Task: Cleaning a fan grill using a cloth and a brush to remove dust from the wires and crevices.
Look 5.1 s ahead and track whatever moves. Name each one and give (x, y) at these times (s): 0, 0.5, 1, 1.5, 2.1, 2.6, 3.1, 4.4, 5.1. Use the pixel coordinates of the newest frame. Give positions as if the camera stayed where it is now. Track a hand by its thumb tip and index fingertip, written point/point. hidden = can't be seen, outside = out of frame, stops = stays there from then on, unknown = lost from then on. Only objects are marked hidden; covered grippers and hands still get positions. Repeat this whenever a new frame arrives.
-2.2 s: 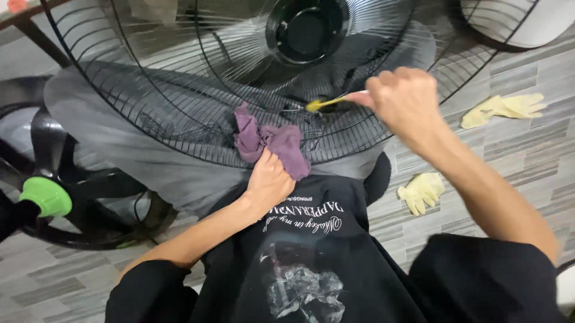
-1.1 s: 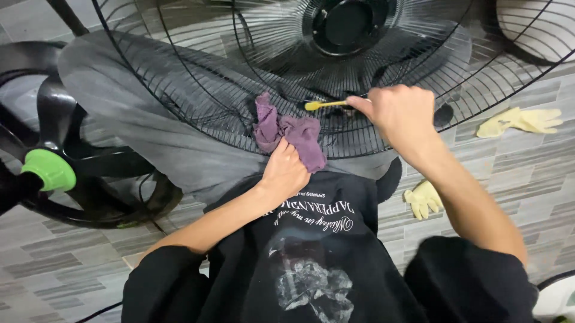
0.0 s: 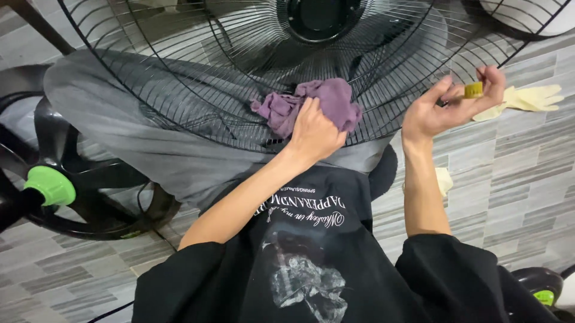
black wire fan grill: (318, 13) (313, 13) (315, 20) (312, 19) (327, 14) (328, 8) (333, 4) (327, 4) (327, 25)
purple cloth: (310, 105) (251, 112) (234, 109) (234, 116) (231, 105) (237, 103) (240, 105) (180, 28) (189, 22)
yellow and white toothbrush: (461, 94) (447, 78) (299, 108) (270, 117) (250, 69) (248, 30) outside outside outside
left hand: (345, 126)/(334, 123) (263, 123)/(265, 108) (248, 116)/(241, 101) (247, 126)/(240, 106) (248, 122)/(249, 113) (250, 119)/(252, 109) (252, 121)/(252, 112) (213, 60)/(192, 34) (231, 35)/(220, 15)
right hand: (451, 81)/(486, 68) (442, 90)/(446, 90) (304, 114)/(326, 126) (280, 126)/(289, 141) (259, 80)/(279, 96) (260, 50)/(284, 72) (270, 18)/(294, 45) (293, 12)/(324, 37) outside

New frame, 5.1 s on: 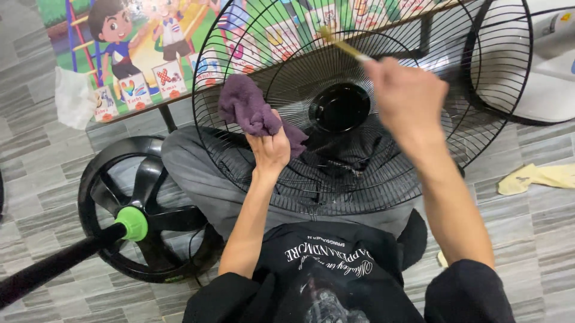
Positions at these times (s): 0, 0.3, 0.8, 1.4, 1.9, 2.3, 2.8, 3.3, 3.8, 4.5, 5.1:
purple cloth: (252, 109) (253, 110) (246, 113) (248, 111) (348, 158) (415, 89) (314, 162) (337, 56) (333, 149) (332, 144) (355, 123)
yellow and white toothbrush: (358, 56) (428, 55) (434, 99) (424, 135) (522, 161) (509, 170) (502, 170) (496, 181) (491, 177) (491, 181) (493, 182)
left hand: (277, 116)/(272, 105) (276, 117)/(271, 106) (269, 109)/(267, 107) (274, 110)/(269, 107) (354, 181)/(361, 165) (432, 110)/(433, 93) (321, 186)/(321, 177) (351, 66)/(326, 39) (336, 163)/(341, 160) (353, 163)/(356, 142) (365, 139)/(359, 134)
right hand: (370, 57)/(390, 81) (433, 64)/(449, 85) (438, 108)/(451, 136) (430, 143)/(439, 165) (467, 153)/(479, 163) (465, 156)/(474, 170) (462, 155)/(469, 169) (463, 163)/(467, 179) (455, 159)/(461, 173) (459, 161)/(461, 177) (462, 161)/(464, 177)

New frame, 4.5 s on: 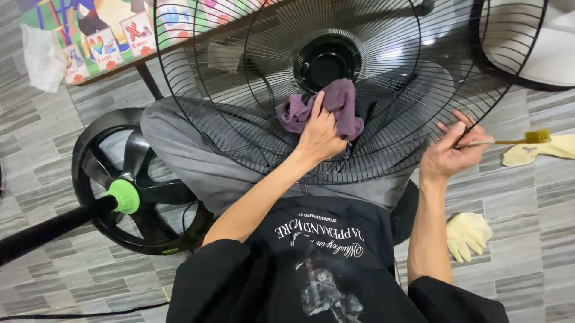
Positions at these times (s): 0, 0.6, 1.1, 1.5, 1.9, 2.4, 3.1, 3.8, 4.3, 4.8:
black wire fan grill: (327, 66) (329, 66) (330, 71) (326, 72) (327, 71) (331, 73) (316, 74) (328, 67) (330, 66) (318, 67)
purple cloth: (326, 109) (349, 83) (326, 137) (324, 137) (323, 138) (304, 146) (268, 100) (294, 134) (293, 135) (266, 101)
yellow and white toothbrush: (495, 142) (498, 143) (369, 103) (389, 82) (353, 79) (323, 99) (342, 96) (328, 102) (314, 99) (409, 115)
left hand: (348, 129)/(351, 105) (360, 101)/(354, 95) (338, 155)/(334, 154) (335, 158)/(333, 154) (339, 158)/(332, 155) (327, 166)/(321, 160) (294, 111)/(284, 91) (312, 150)/(312, 135) (316, 159)/(311, 143) (288, 115)/(278, 109)
right hand: (461, 122)/(463, 139) (466, 122)/(467, 139) (374, 114)/(384, 131) (380, 97)/(386, 117) (363, 85)/(377, 103) (331, 112)/(350, 123) (342, 108)/(360, 124) (327, 112)/(346, 127) (314, 115)/(330, 129) (400, 128)/(404, 141)

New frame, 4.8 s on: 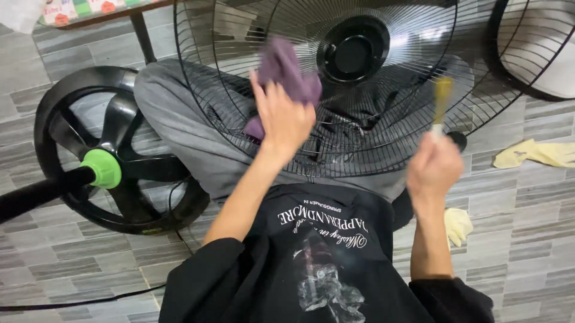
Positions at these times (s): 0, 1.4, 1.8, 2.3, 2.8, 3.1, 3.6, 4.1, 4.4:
black wire fan grill: (353, 51) (360, 49) (376, 47) (363, 41) (344, 37) (341, 30) (346, 44) (352, 37) (351, 37)
purple cloth: (286, 79) (270, 119) (222, 79) (255, 117) (227, 93) (223, 82) (254, 96) (251, 90) (252, 99)
yellow and white toothbrush: (438, 123) (485, 152) (490, 160) (321, 122) (293, 118) (305, 108) (323, 100) (325, 101) (327, 103)
left hand: (307, 99)/(298, 91) (283, 133)/(279, 126) (236, 113)/(223, 100) (262, 147)/(265, 126) (244, 110)/(241, 87) (234, 95)/(237, 92) (259, 120)/(257, 115) (264, 119)/(259, 102) (262, 127)/(260, 110)
right hand: (427, 134)/(426, 148) (470, 133)/(473, 146) (482, 154)/(474, 151) (321, 133)/(337, 147) (299, 129)/(316, 138) (306, 124)/(321, 136) (324, 109)/(340, 122) stops

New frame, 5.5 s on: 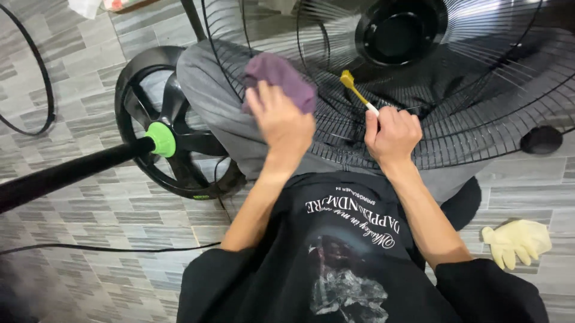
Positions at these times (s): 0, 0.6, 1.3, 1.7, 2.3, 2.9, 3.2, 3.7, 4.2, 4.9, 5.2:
black wire fan grill: (401, 31) (402, 26) (398, 24) (418, 24) (419, 27) (415, 39) (416, 40) (416, 43) (417, 40) (418, 36) (417, 51)
purple cloth: (279, 81) (308, 73) (265, 74) (317, 126) (331, 121) (337, 123) (339, 124) (340, 124) (299, 75) (294, 145) (258, 107)
yellow and white toothbrush: (367, 104) (369, 99) (369, 95) (316, 84) (342, 69) (332, 40) (318, 50) (287, 72) (307, 100) (330, 132) (347, 119)
left hand: (307, 102)/(291, 88) (330, 104)/(318, 82) (278, 99)/(269, 81) (336, 155)/(336, 146) (343, 153)/(345, 140) (348, 150)/(348, 142) (351, 152)/(351, 139) (351, 149)/(351, 140) (326, 85)/(310, 59) (313, 165)/(309, 172) (259, 130)/(261, 118)
right hand: (365, 112)/(380, 126) (366, 107)/(379, 123) (370, 102)/(378, 116) (321, 94)/(341, 103) (348, 77)/(372, 84) (327, 39)/(371, 3) (320, 44)/(351, 12) (290, 59)/(324, 32) unknown

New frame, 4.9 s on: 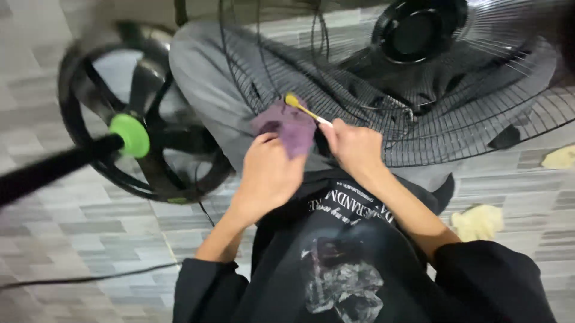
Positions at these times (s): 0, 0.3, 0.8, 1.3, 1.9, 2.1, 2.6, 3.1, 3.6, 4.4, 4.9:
black wire fan grill: (417, 30) (412, 45) (389, 58) (385, 59) (384, 57) (387, 62) (379, 66) (389, 61) (390, 64) (393, 65) (404, 60)
purple cloth: (286, 127) (250, 80) (290, 110) (285, 103) (295, 97) (302, 120) (296, 128) (280, 78) (287, 79) (294, 86) (300, 86)
yellow and white toothbrush: (319, 119) (338, 107) (355, 134) (336, 125) (340, 133) (360, 140) (360, 138) (343, 127) (335, 128) (328, 110) (353, 126)
left hand: (306, 148)/(299, 157) (250, 105)/(251, 94) (277, 149)/(288, 130) (265, 144)/(288, 114) (283, 138)/(296, 110) (279, 156)/(292, 131) (282, 162)/(276, 142) (282, 102)/(291, 97) (285, 107)/(292, 84) (291, 121)/(292, 80) (297, 116)/(300, 72)
right hand: (330, 120)/(350, 132) (337, 121)/(356, 133) (353, 142)/(369, 157) (340, 137)/(356, 149) (344, 142)/(359, 156) (364, 144)/(377, 159) (360, 145)/(372, 161) (342, 141)/(356, 155) (343, 135)/(355, 150) (338, 123)/(348, 137) (353, 135)/(366, 152)

